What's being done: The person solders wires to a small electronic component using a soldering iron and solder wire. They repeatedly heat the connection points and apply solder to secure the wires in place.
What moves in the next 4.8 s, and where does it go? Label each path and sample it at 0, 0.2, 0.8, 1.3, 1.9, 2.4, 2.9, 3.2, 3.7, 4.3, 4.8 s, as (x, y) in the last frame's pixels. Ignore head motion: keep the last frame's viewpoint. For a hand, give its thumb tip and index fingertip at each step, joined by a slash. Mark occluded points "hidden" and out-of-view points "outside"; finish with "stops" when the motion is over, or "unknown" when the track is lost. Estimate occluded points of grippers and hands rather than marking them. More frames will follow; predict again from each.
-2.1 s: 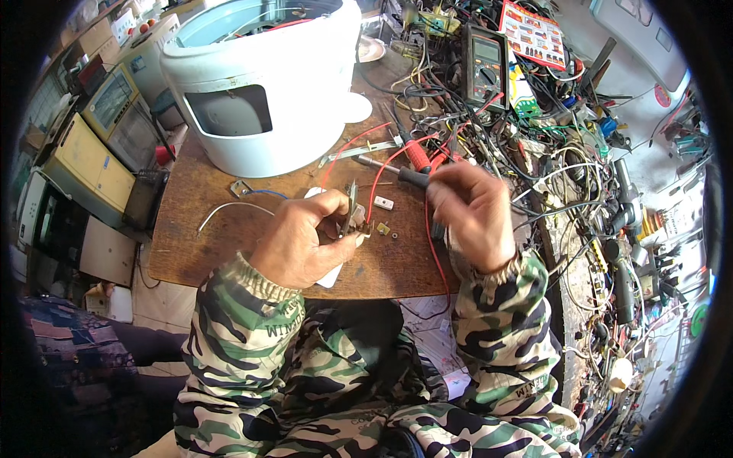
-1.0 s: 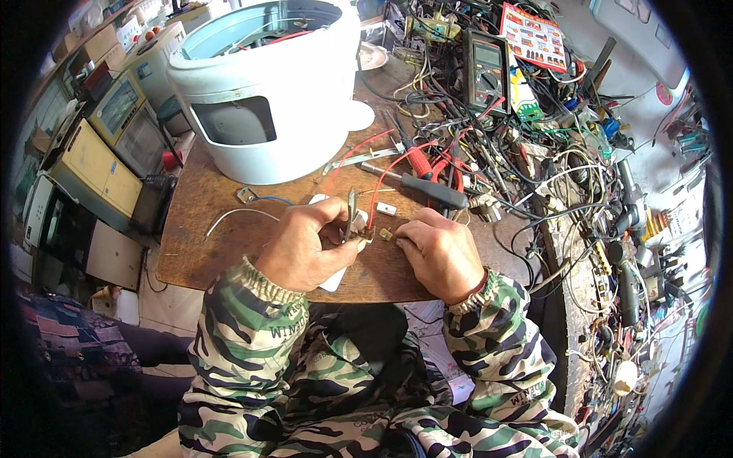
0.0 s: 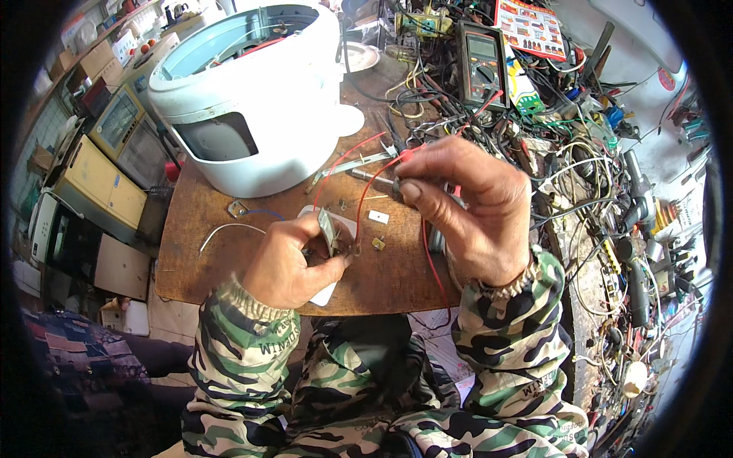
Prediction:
metal switch assembly with red wire: (334, 239) (330, 244) (327, 240) (334, 234) (336, 234) (335, 230) (335, 227) (331, 229) (335, 228) (324, 228) (314, 222)
tiny metal nut: (396, 181) (387, 160) (403, 153) (382, 186) (371, 224) (374, 218) (375, 219) (395, 199) hidden hidden (385, 226)
left hand: (349, 258)/(349, 236) (345, 261)/(344, 244) (345, 262)/(343, 241) (349, 256)/(349, 235) (347, 254)/(346, 239) (344, 252)/(343, 236) (346, 250)/(346, 232) (347, 253)/(347, 231) (343, 255)/(342, 238) (337, 253)/(337, 238) (335, 245)/(335, 228)
right hand: (406, 190)/(406, 174) (394, 168)/(387, 160) (412, 149)/(404, 146) (392, 184)/(391, 190) (375, 218)/(367, 227) (381, 210)/(373, 222) (378, 211)/(373, 222) (398, 194)/(394, 201) (395, 225)/(390, 218) (396, 234)/(384, 226) (402, 218)/(394, 210)

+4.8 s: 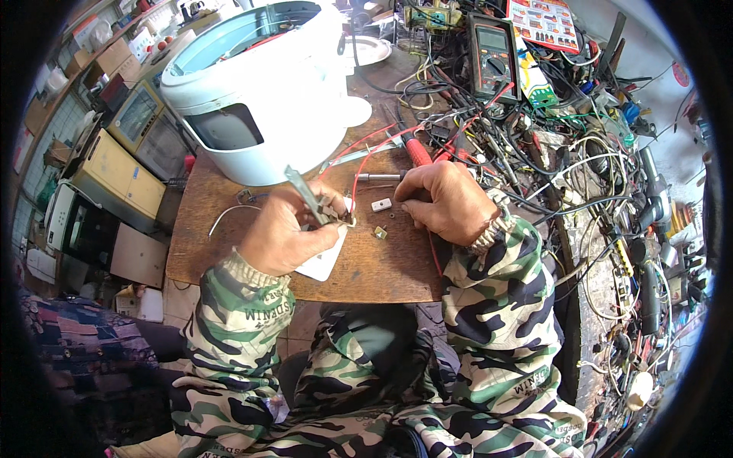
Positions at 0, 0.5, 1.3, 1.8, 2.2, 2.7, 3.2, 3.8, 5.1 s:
metal switch assembly with red wire: (320, 208) (329, 201) (343, 201) (359, 199) (364, 200) (357, 202) (358, 203) (360, 203) (365, 202)
black-handled nut driver: (385, 177) (385, 177) (385, 177) (385, 177) (385, 177) (385, 177) (385, 177) (435, 179) (462, 145)
tiny metal nut: (392, 215) hidden hidden (347, 203) hidden hidden hidden hidden hidden
left hand: (339, 231)/(341, 215) (344, 224)/(347, 209) (349, 227)/(350, 212) (357, 222)/(358, 210) (357, 226)/(366, 201) (359, 223)/(360, 206) (357, 224)/(358, 208) (353, 221)/(355, 206) (357, 224)/(358, 212)
right hand: (409, 207)/(401, 200) (403, 218)/(397, 208) (403, 218)/(395, 208) (365, 209)/(358, 192) (364, 212)/(362, 202) (364, 217)/(362, 206) (363, 219)/(364, 207) (409, 171)/(409, 163) (409, 115)/(411, 81)

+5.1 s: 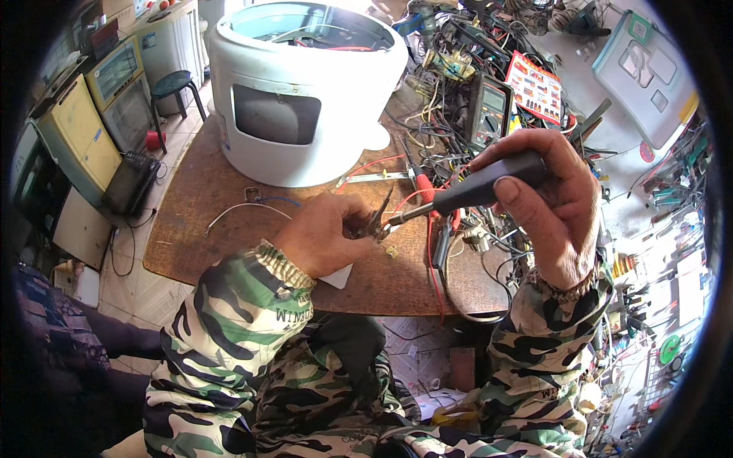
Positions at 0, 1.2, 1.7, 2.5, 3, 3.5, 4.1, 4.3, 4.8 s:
black-handled nut driver: (470, 190) (440, 191) (440, 187) (434, 179) (436, 182) (436, 177) (434, 181) (430, 174) (435, 180)
right hand: (502, 177)/(498, 149) (438, 177)/(455, 151) (433, 174)/(439, 138) (414, 158)/(436, 121) (426, 168)/(442, 118) (421, 173)/(438, 100) (425, 167)/(431, 110) (436, 160)/(430, 101) (410, 161)/(427, 112)

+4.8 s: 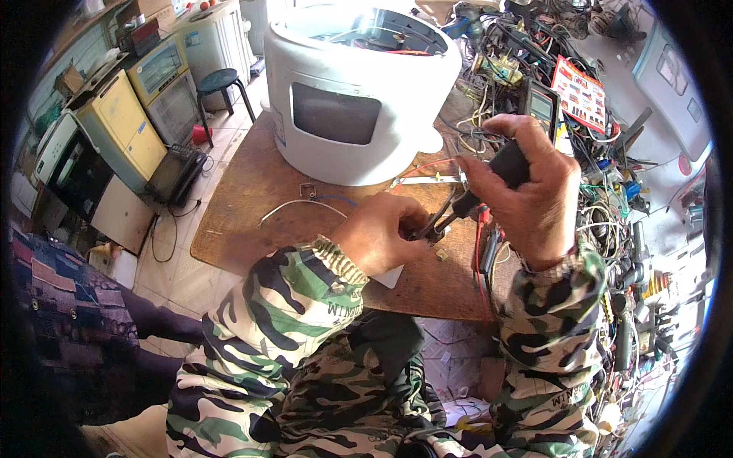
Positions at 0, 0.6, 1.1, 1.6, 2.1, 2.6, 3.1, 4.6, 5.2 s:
black-handled nut driver: (487, 185) (490, 177) (486, 183) (590, 209) (478, 217) (505, 200) (516, 207) (493, 179) (495, 180)
right hand: (468, 164)/(485, 117) (483, 180)/(483, 112) (465, 174)/(481, 113) (621, 155)/(618, 118) (447, 218)/(448, 222) (475, 198)/(475, 204) (559, 132)/(535, 146) (477, 165)/(501, 103) (510, 182)/(503, 115)

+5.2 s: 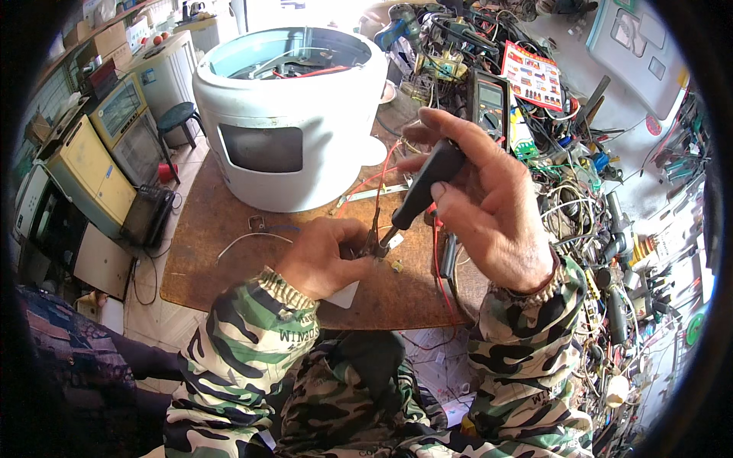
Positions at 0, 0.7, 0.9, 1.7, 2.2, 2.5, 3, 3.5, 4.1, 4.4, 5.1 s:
black-handled nut driver: (424, 188) (424, 189) (424, 189) (421, 188) (417, 190) (423, 192) (415, 186) (406, 186) (417, 186) (429, 192) (430, 190)
right hand: (439, 186)/(424, 117) (439, 188)/(421, 126) (422, 185)/(431, 127) (407, 185)/(423, 128) (428, 185)/(419, 126) (412, 183)/(429, 129) (421, 182)/(419, 117) (405, 182)/(412, 122) (417, 172)/(423, 109) (416, 180)/(428, 109) (418, 178)/(432, 133)

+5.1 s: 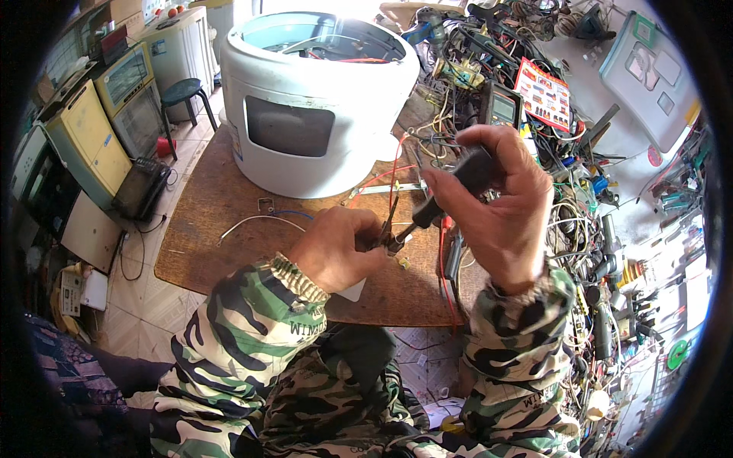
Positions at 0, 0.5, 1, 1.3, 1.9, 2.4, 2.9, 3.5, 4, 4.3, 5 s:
right hand: (439, 178)/(456, 135) (425, 181)/(456, 144) (433, 183)/(457, 107) (438, 181)/(464, 117) (441, 190)/(458, 120) (433, 175)/(459, 115) (445, 180)/(464, 113) (437, 186)/(459, 109) (441, 194)/(448, 128) (432, 184)/(463, 117) (438, 194)/(444, 125)

